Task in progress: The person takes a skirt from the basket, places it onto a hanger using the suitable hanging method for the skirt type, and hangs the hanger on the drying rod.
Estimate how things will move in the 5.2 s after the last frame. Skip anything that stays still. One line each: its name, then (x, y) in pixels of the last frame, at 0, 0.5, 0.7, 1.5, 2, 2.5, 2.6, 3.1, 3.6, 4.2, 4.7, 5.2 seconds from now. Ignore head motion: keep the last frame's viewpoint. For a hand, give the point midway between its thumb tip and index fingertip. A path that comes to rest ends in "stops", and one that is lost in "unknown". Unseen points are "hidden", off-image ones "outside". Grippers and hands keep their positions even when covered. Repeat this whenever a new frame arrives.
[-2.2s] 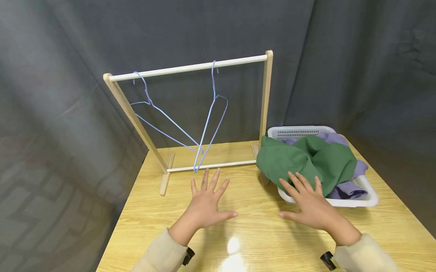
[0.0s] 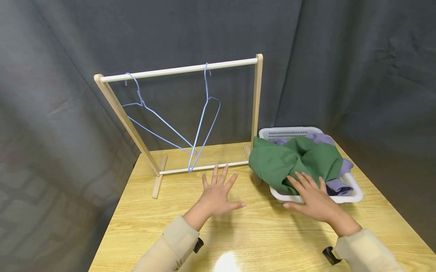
left hand: (244, 190) (246, 188) (247, 186) (248, 179) unknown

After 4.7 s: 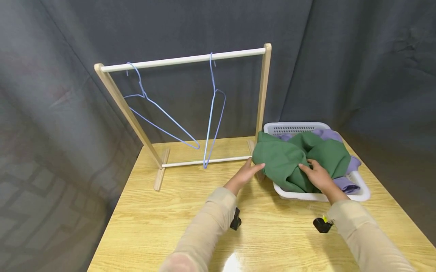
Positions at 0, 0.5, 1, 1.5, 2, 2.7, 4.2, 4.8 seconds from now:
green skirt: (300, 158) (300, 158) (300, 159) (301, 159) (300, 160) (299, 160) (290, 160) (284, 159)

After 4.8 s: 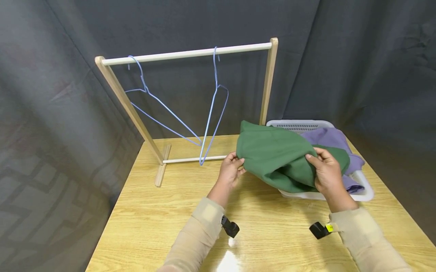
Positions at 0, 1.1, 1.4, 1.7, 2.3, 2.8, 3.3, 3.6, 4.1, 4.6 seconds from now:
green skirt: (288, 157) (276, 163) (273, 165) (269, 167) (263, 170) (260, 175) (263, 179) (262, 179) (265, 180) (266, 180)
left hand: (247, 157) (231, 158) (227, 158) (221, 157) (209, 159) (203, 164) (204, 172) (206, 176) (211, 183) (213, 182)
right hand: (311, 152) (299, 155) (294, 155) (286, 157) (271, 165) (264, 174) (260, 182) (258, 184) (254, 189) (253, 190)

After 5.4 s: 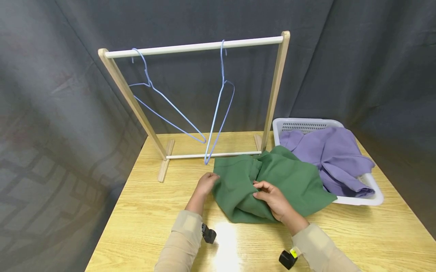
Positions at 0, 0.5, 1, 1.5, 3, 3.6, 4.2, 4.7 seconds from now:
green skirt: (271, 182) (271, 184) (271, 187) (271, 188) (265, 191) (265, 192) stops
left hand: (219, 176) (219, 178) (220, 180) (224, 181) (206, 173) (207, 175) (208, 173) (216, 172)
right hand: (255, 193) (259, 184) (257, 185) (256, 185) (248, 191) (251, 187) (274, 171) (281, 171)

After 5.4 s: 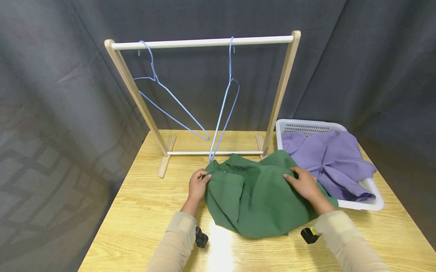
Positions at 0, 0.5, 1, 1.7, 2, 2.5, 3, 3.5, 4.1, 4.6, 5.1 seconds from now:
green skirt: (264, 195) (262, 194) (258, 191) (253, 190) (251, 192) (250, 195) (247, 196) stops
left hand: (211, 176) (202, 174) (191, 169) (179, 167) (180, 168) (182, 169) (186, 169) (188, 169) (186, 168) stops
right hand: (292, 172) (303, 177) (316, 174) (328, 179) (322, 182) (295, 168) (271, 160) (264, 168) (273, 165) (263, 164) (280, 171)

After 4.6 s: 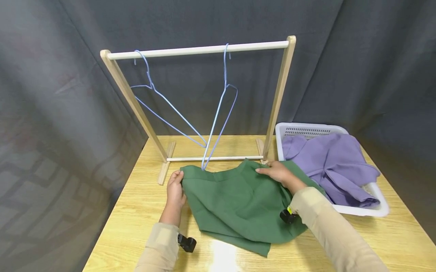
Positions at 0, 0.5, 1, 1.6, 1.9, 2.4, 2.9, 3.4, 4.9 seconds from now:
green skirt: (245, 204) (245, 203) (248, 203) (250, 195) (245, 192) (242, 188) (242, 187) (244, 192) (243, 197)
left hand: (183, 173) (182, 172) (184, 170) (179, 165) (173, 163) (175, 165) (182, 173) (183, 199) (217, 176)
right hand: (263, 169) (279, 177) (290, 178) (297, 174) (290, 170) (282, 157) (277, 147) (267, 158) (263, 169)

